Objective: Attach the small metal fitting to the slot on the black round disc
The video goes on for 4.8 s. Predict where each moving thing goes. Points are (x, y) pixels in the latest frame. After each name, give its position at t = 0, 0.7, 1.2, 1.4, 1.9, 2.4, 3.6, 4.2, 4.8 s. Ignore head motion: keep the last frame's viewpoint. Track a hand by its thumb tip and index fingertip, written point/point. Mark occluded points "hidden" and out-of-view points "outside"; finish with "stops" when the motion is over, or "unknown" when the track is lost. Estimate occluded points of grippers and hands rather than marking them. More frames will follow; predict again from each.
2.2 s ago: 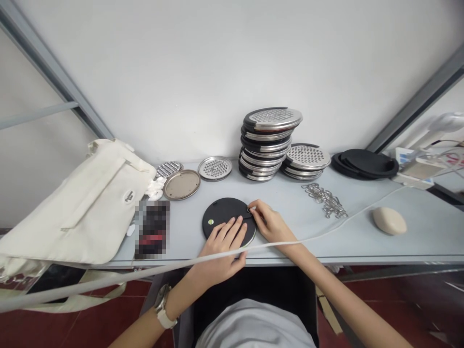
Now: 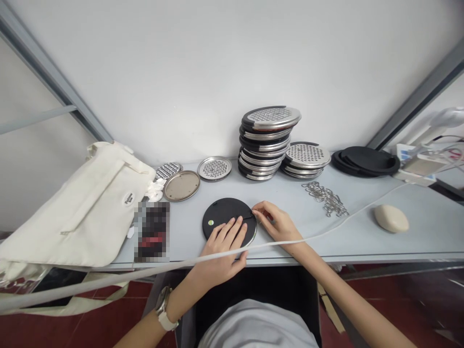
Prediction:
right hand: (256, 212)/(253, 214) (253, 211)/(249, 213) (255, 216)/(245, 208) (255, 216)/(244, 209) (255, 217)/(243, 207) (255, 215)/(244, 209) (254, 213)/(256, 217) (256, 214)/(258, 220) (255, 217)/(249, 211)

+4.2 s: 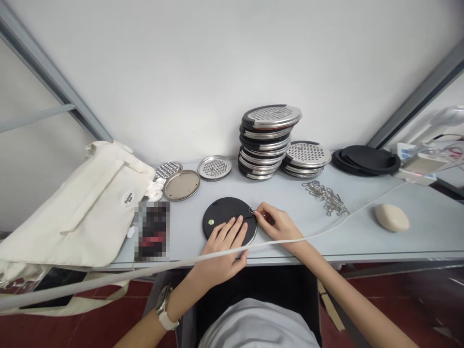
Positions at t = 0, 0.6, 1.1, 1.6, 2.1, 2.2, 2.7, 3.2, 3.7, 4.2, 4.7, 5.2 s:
right hand: (256, 213)/(258, 220) (256, 216)/(249, 211) (255, 216)/(249, 211) (255, 215)/(251, 214) (256, 212)/(258, 216) (256, 213)/(257, 217) (256, 212)/(255, 216) (254, 210)/(250, 204) (255, 216)/(250, 211) stops

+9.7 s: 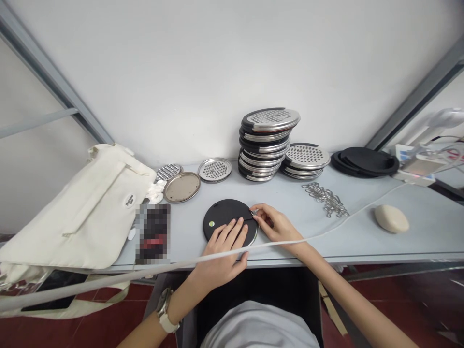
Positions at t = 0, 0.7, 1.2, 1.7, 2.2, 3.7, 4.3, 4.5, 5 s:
right hand: (255, 216)/(250, 212) (257, 215)/(252, 206) (258, 212)/(257, 217) (255, 212)/(258, 219) (256, 214)/(250, 210) stops

